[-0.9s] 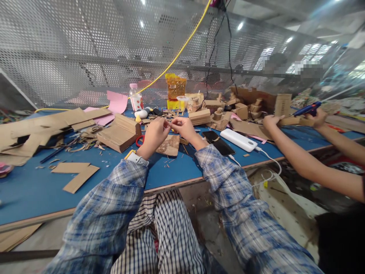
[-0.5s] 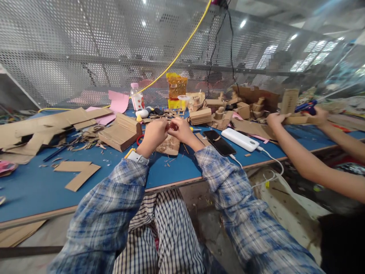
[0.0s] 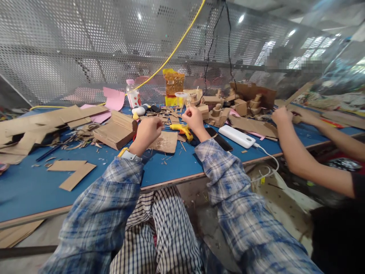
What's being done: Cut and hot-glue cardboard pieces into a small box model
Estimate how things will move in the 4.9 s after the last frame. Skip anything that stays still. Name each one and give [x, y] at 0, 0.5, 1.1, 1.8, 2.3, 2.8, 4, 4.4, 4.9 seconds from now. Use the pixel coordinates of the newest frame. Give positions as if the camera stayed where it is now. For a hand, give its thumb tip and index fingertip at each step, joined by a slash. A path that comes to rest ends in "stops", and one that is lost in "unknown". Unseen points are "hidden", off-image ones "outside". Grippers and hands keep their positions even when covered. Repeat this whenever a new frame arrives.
small thin cardboard strip: [189, 107] [166, 123] [167, 122] [168, 121] [167, 115] [166, 117] stops
left hand: [160, 127]/[161, 129] [164, 124]/[163, 124] [166, 124]/[167, 123] [160, 125]/[166, 126] [166, 119]/[166, 118] [163, 116]/[167, 121] [165, 115]/[166, 120] [167, 116]/[165, 122] [162, 117]/[163, 123]
right hand: [181, 116]/[183, 118] [169, 127]/[166, 126] [163, 121]/[168, 125] [164, 122]/[170, 126] [163, 114]/[169, 122] [161, 114]/[168, 123] [166, 117]/[167, 121] stops

